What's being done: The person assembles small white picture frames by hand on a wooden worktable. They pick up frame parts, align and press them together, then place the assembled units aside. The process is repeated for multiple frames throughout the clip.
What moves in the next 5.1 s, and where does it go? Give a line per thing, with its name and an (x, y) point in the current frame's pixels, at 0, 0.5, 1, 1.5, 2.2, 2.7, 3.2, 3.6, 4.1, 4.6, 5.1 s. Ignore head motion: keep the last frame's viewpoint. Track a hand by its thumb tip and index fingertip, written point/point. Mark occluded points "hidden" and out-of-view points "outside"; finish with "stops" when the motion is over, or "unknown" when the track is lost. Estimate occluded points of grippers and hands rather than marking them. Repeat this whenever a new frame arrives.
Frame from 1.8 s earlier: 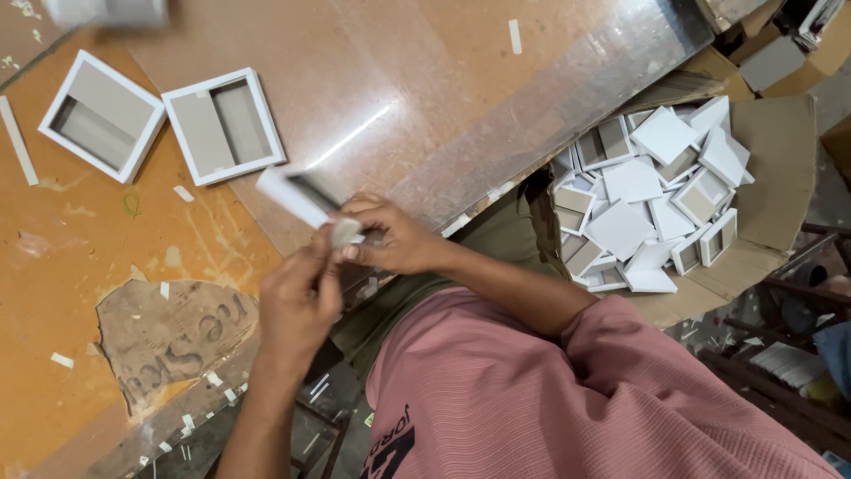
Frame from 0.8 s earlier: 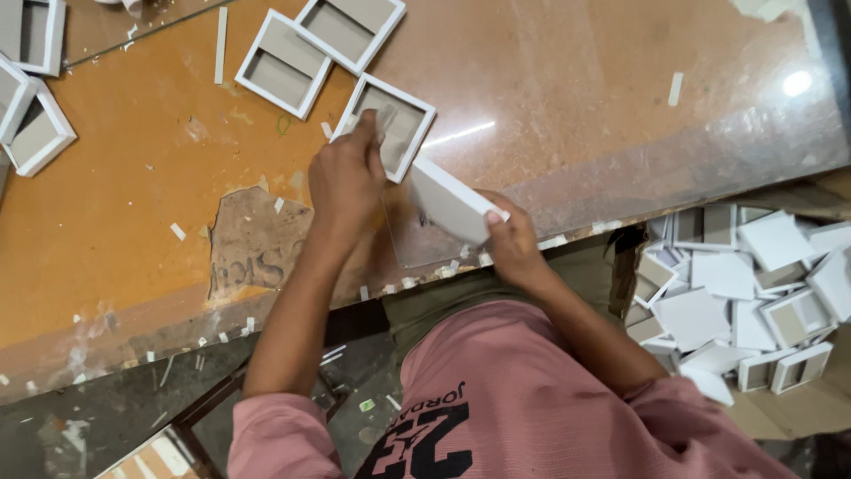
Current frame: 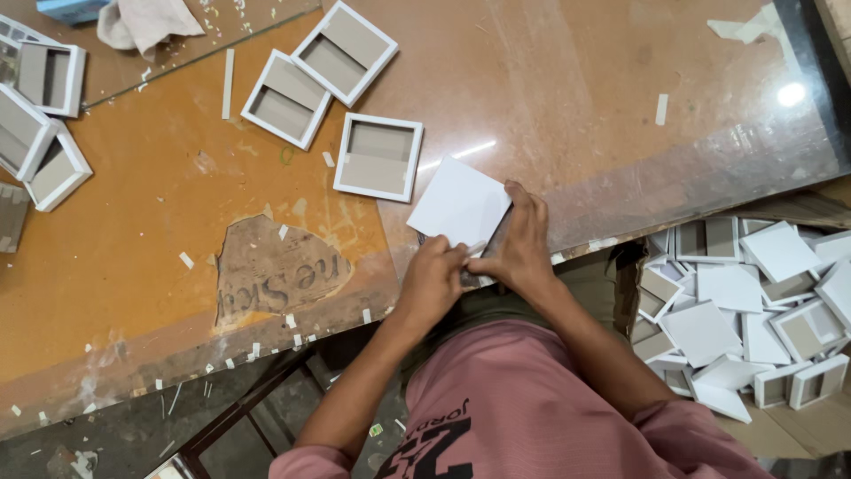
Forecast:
flat pale folding tool: (459, 255) (453, 253) (447, 250) (384, 282) (430, 249) (372, 215) (458, 274) (445, 237) (434, 240) (371, 193) (456, 247)
white square cardboard frame: (459, 206) (482, 218) (793, 369) hidden hidden hidden hidden hidden hidden hidden hidden
white square cardboard frame: (379, 157) (379, 157) (379, 157) (379, 157) (442, 232) (440, 240) (459, 225) (467, 239) (448, 215) (441, 256) (441, 222)
left hand: (458, 261)/(467, 251) (481, 279)/(489, 272) (434, 256)/(440, 248) (380, 291)/(377, 280) (408, 284)/(425, 250) (371, 232)/(383, 203) (453, 294)/(464, 266) (436, 252)/(449, 228) (422, 239)/(428, 219) (373, 207)/(362, 175) (436, 273)/(453, 233)
right hand: (465, 261)/(514, 186) (489, 275)/(528, 191) (751, 364)/(825, 410) (472, 269)/(500, 229) (453, 213)/(442, 213) (451, 261)/(437, 228) (483, 240)/(462, 216) (488, 247)/(460, 255) (456, 279)/(458, 254) (474, 281)/(469, 275) (459, 277)/(448, 242)

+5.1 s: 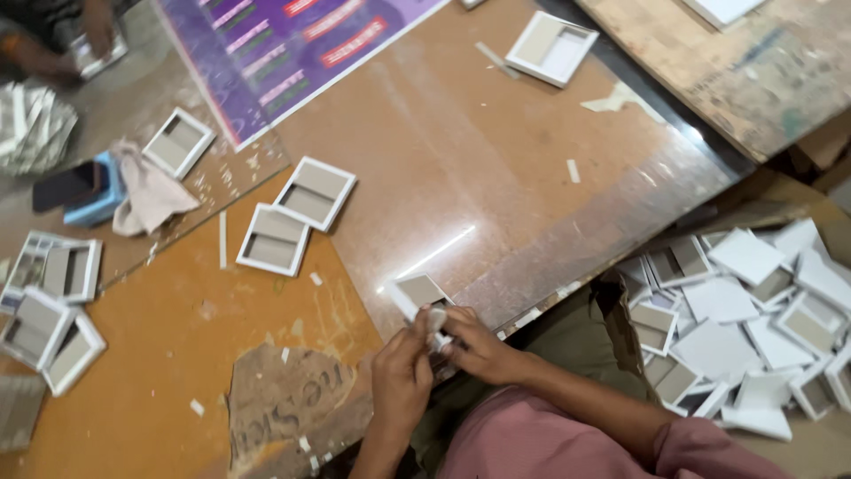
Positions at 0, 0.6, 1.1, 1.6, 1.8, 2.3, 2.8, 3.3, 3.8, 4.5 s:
flat pale folding tool: (433, 322) (387, 291) (432, 323) (370, 301) (369, 305) (390, 314) (384, 315) (377, 317) (434, 276) (476, 274)
white square cardboard frame: (420, 303) (413, 302) (426, 320) (444, 307) (416, 297) (425, 278) (423, 274) (520, 236) (489, 267) (483, 270)
left hand: (422, 351)/(427, 310) (386, 323)/(394, 305) (422, 344)/(421, 306) (364, 311)/(359, 293) (375, 309)/(378, 301) (424, 298)/(426, 287) (450, 315)/(443, 301) (381, 325)/(383, 320) (458, 255)/(459, 247) (512, 269)/(514, 263)
right hand: (445, 351)/(431, 321) (444, 339)/(430, 327) (472, 309)/(449, 320) (461, 341)/(455, 303) (448, 333)/(438, 301) (444, 318)/(450, 270) (457, 298)/(449, 260) (567, 245)/(540, 264) (497, 311)/(517, 246) (514, 286)/(528, 252)

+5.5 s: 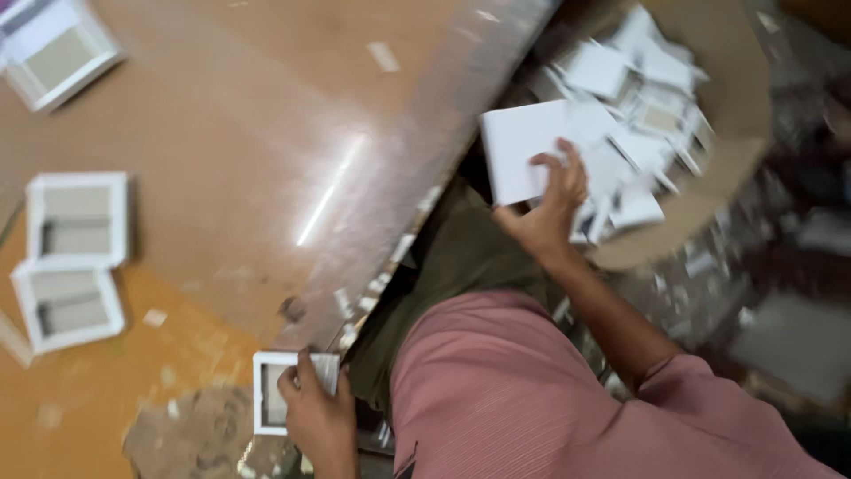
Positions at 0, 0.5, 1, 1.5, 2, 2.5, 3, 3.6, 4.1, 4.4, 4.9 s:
flat pale folding tool: (358, 304) (351, 363) (286, 317) (342, 279) (174, 266) (329, 300) (395, 355) (265, 286) (346, 280) (193, 282) (361, 284)
white square cardboard frame: (529, 152) (629, 206) hidden hidden hidden hidden hidden hidden hidden hidden hidden
white square cardboard frame: (295, 392) (330, 319) (300, 298) (288, 276) (287, 274) (275, 299) (303, 288) (313, 298) (309, 297) (317, 298) (286, 298)
left hand: (347, 363)/(303, 342) (390, 328)/(332, 298) (315, 311)/(249, 285) (334, 296)/(332, 265) (190, 268)/(202, 267) (366, 302)/(328, 274) (406, 368)/(407, 351) (270, 301)/(236, 271) (354, 314)/(342, 302) (233, 297)/(216, 280) (359, 308)/(327, 276)
right hand: (505, 202)/(535, 164) (554, 213)/(604, 185) (336, 300)/(285, 263) (331, 285)/(300, 246) (326, 269)/(303, 245) (356, 323)/(305, 254) (351, 272)/(325, 250) (346, 272)/(321, 258) (352, 286)/(329, 259) (359, 269)/(329, 255) (348, 299)/(326, 267)

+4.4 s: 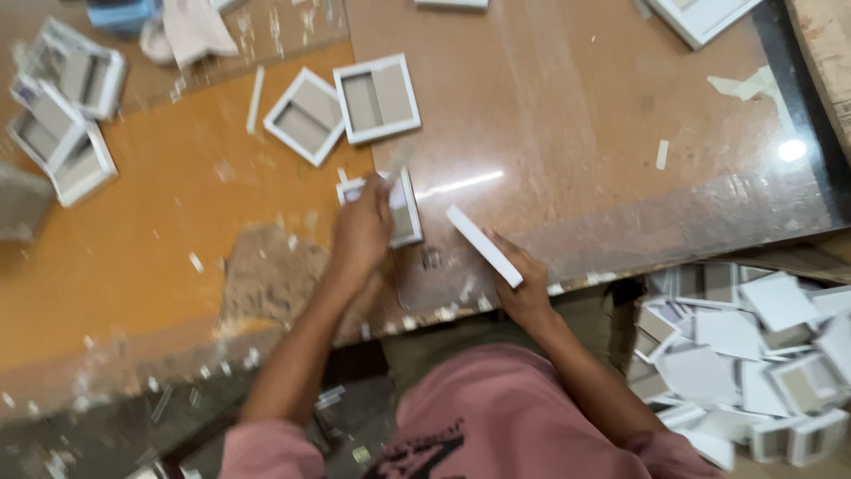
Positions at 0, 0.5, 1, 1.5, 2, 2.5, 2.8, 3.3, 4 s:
flat pale folding tool: (394, 170) (515, 263) (431, 210) (493, 280) (524, 265) (402, 237) (345, 228) (348, 242) (475, 269)
white square cardboard frame: (484, 246) (468, 229) (493, 235) (506, 233) (505, 236) (727, 368) (684, 372) stops
white square cardboard frame: (380, 210) (380, 210) (380, 210) (380, 210) (380, 210) (380, 210) (380, 210) (366, 207) (454, 256)
left hand: (410, 201)/(405, 181) (495, 280)/(496, 237) (441, 230)/(438, 213) (473, 293)/(482, 275) (504, 287)/(508, 280) (388, 260)/(391, 243) (351, 246)/(346, 233) (353, 257)/(349, 246) (461, 278)/(483, 246)
right hand: (498, 254)/(490, 226) (475, 269)/(482, 233) (490, 320)/(491, 245) (487, 284)/(551, 222) (496, 282)/(564, 222) (695, 371)/(821, 399) (452, 272)/(449, 228) (400, 241)/(390, 202) (464, 225)/(454, 245)

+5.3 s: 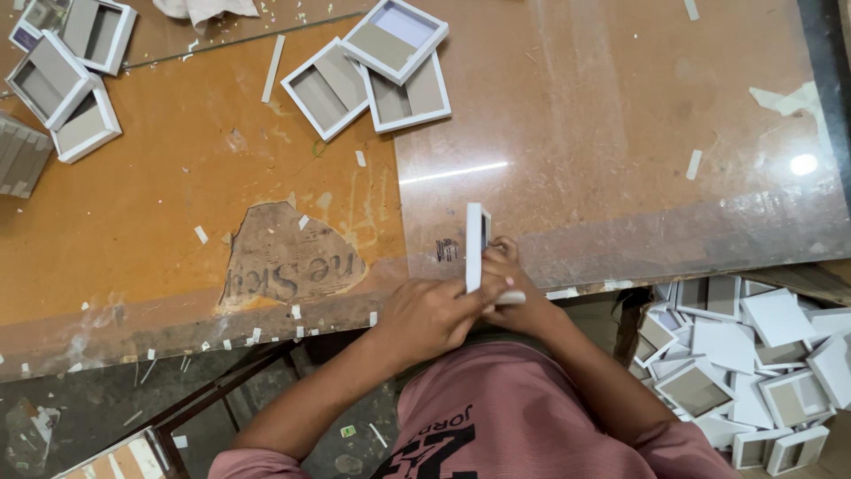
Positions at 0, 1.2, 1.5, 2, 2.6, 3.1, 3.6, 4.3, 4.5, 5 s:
flat pale folding tool: (503, 298) (447, 153) (490, 269) (495, 264) (452, 197) hidden hidden (440, 254) (417, 253) (518, 246)
white square cardboard frame: (476, 247) (485, 254) (483, 230) (464, 249) (478, 240) (471, 235) (484, 225) (694, 337) stops
white square cardboard frame: (395, 37) (395, 37) (395, 37) (395, 37) (395, 37) (395, 37) (395, 37) (395, 37) (390, 57) (495, 207)
left hand: (478, 309)/(505, 281) (471, 195)/(460, 171) (487, 290)/(496, 246) (488, 284)/(495, 240) (447, 207)/(452, 199) (444, 266)/(451, 252) (484, 277)/(500, 265) (432, 262)/(438, 247) (417, 260)/(416, 244) (476, 273)/(506, 233)
right hand: (463, 305)/(463, 283) (481, 303)/(474, 292) (483, 303)/(473, 272) (469, 288)/(470, 279) (487, 294)/(542, 203) (479, 284)/(521, 206) (489, 282)/(534, 205) (618, 241)/(696, 220) (398, 113)/(420, 43) (561, 224)/(503, 209)

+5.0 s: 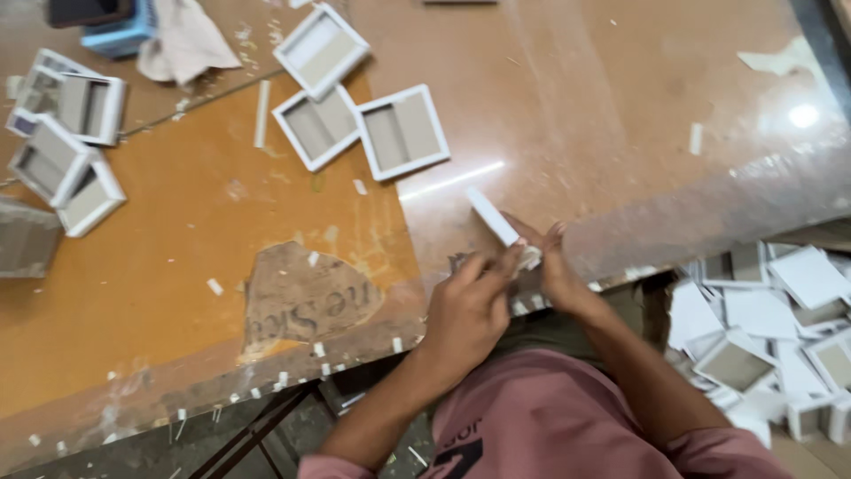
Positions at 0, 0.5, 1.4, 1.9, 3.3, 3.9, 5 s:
flat pale folding tool: (524, 259) (461, 204) (498, 270) (443, 198) (484, 289) (468, 222) (483, 243)
white square cardboard frame: (495, 221) (494, 241) (481, 244) (483, 247) (472, 294) (502, 255) (490, 261)
left hand: (486, 293)/(510, 249) (447, 223)/(461, 201) (480, 290)/(500, 259) (440, 207)/(439, 183) (489, 297)/(494, 278) (473, 238)/(475, 205) (511, 247)/(519, 236)
right hand: (564, 229)/(504, 219) (502, 282)/(489, 224) (483, 287)/(479, 267) (500, 286)/(498, 281) (485, 366)/(466, 300) (496, 289)/(498, 274) (509, 302)/(540, 206)

